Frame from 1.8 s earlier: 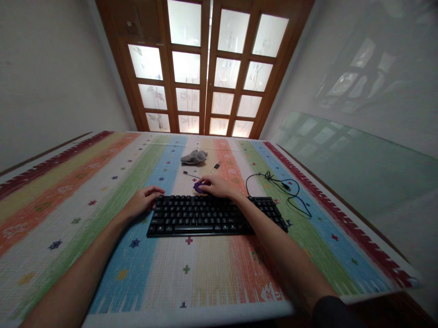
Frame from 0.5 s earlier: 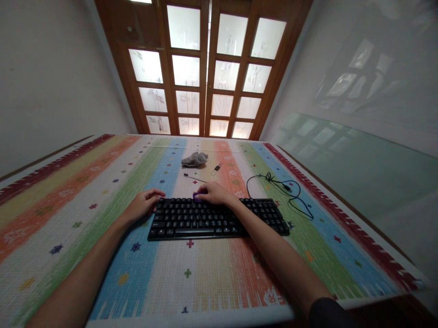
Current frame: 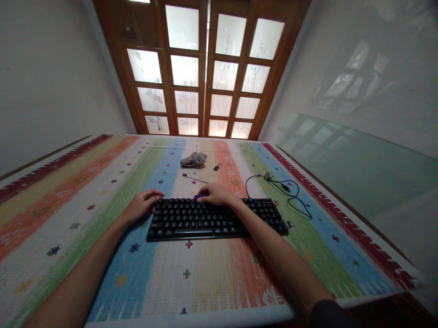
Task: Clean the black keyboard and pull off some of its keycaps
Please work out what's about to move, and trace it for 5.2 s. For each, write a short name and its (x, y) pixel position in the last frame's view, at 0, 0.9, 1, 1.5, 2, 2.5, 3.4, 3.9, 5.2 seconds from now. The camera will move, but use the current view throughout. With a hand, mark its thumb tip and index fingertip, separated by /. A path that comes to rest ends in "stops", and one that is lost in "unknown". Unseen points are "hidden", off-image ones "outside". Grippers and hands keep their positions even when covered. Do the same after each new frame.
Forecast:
purple cleaning gel: (198, 198) (204, 195) (205, 196) (205, 194) (207, 196) (208, 194) (216, 196) (219, 192) (226, 191)
left hand: (162, 198)/(163, 197) (161, 198)/(164, 197) (162, 198)/(164, 197) (161, 198)/(164, 198) (161, 193)/(161, 198) (148, 184)/(151, 197) (163, 194)/(162, 203) stops
right hand: (198, 201)/(196, 199) (203, 201)/(200, 199) (204, 202)/(201, 199) (203, 195)/(203, 196) (208, 200)/(206, 200) (207, 196)/(207, 199) (215, 199)/(216, 199) (217, 194)/(220, 199) (225, 196)/(224, 195)

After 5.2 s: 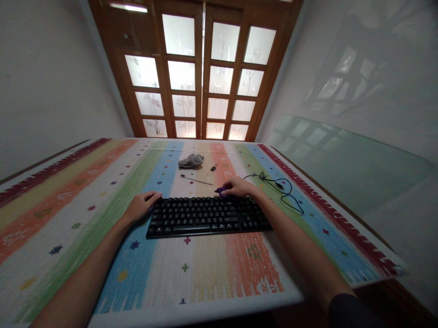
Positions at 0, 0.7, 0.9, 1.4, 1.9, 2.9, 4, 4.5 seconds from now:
purple cleaning gel: (222, 190) (225, 194) (224, 194) (229, 195) (228, 193) (233, 195) (239, 195) (239, 189)
right hand: (221, 195)/(221, 194) (225, 200)/(224, 199) (223, 198)/(224, 198) (229, 200)/(227, 200) (228, 193)/(228, 196) (232, 197)/(234, 199) (240, 198)/(237, 196) (240, 191)/(237, 189)

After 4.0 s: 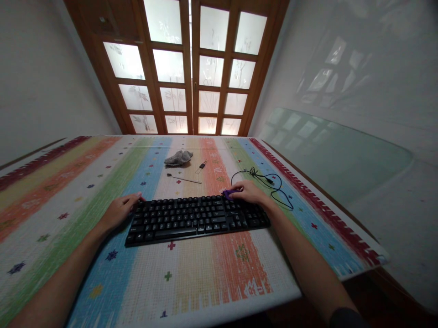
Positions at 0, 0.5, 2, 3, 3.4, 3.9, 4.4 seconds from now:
purple cleaning gel: (229, 193) (229, 186) (229, 189) (224, 195) (228, 203) (227, 202) (232, 203)
right hand: (229, 196)/(226, 194) (229, 189)/(226, 186) (228, 192)/(227, 189) (227, 198)/(227, 198) (228, 205)/(229, 203) (228, 204)/(229, 203) (232, 205)/(233, 204)

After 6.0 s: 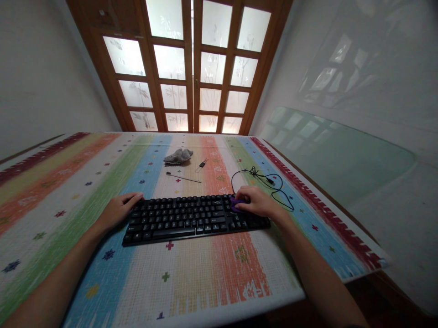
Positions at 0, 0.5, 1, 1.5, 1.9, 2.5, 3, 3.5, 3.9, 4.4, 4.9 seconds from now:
purple cleaning gel: (236, 204) (238, 196) (234, 197) (226, 199) (215, 200) (213, 193) (207, 202) (203, 198) (199, 203) stops
right hand: (237, 206)/(237, 203) (238, 198)/(241, 198) (236, 198)/(238, 198) (226, 199)/(228, 199) (214, 202)/(217, 200) (213, 196)/(215, 195) (209, 204)/(209, 200) (208, 198)/(206, 199) (205, 203)/(200, 206) (207, 205)/(201, 209) (210, 207)/(204, 207)

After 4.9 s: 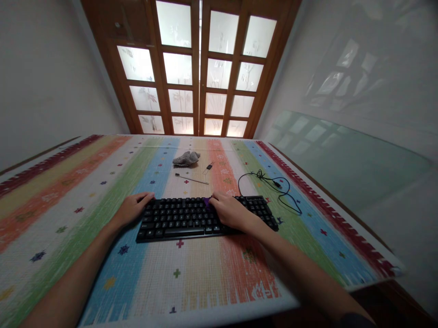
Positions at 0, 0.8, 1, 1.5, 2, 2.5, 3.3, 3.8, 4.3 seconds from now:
purple cleaning gel: (207, 203) (201, 206) (202, 209) (207, 204) (208, 211) (196, 210) (186, 214) (177, 211) (171, 205)
right hand: (218, 208)/(212, 208) (210, 210)/(204, 211) (211, 210)/(205, 211) (219, 217)/(206, 212) (219, 213)/(209, 214) (208, 216)/(198, 216) (198, 218)/(190, 220) (190, 216)/(178, 217) (185, 208)/(173, 207)

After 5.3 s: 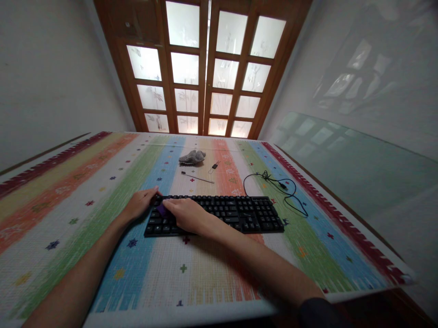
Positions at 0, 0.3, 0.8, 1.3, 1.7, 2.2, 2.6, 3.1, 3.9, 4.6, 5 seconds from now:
purple cleaning gel: (163, 210) (163, 212) (153, 208) (154, 214) (150, 215) (164, 219) (162, 227) (158, 203) (166, 207) (179, 208) (184, 208)
right hand: (177, 214)/(166, 212) (178, 219)/(168, 216) (163, 212)/(155, 212) (161, 218)/(159, 220) (153, 223)/(151, 217) (150, 231)/(150, 230) (153, 243)/(152, 241) (169, 209)/(164, 210) (174, 214)/(170, 214) (185, 214)/(181, 213) (192, 215)/(186, 213)

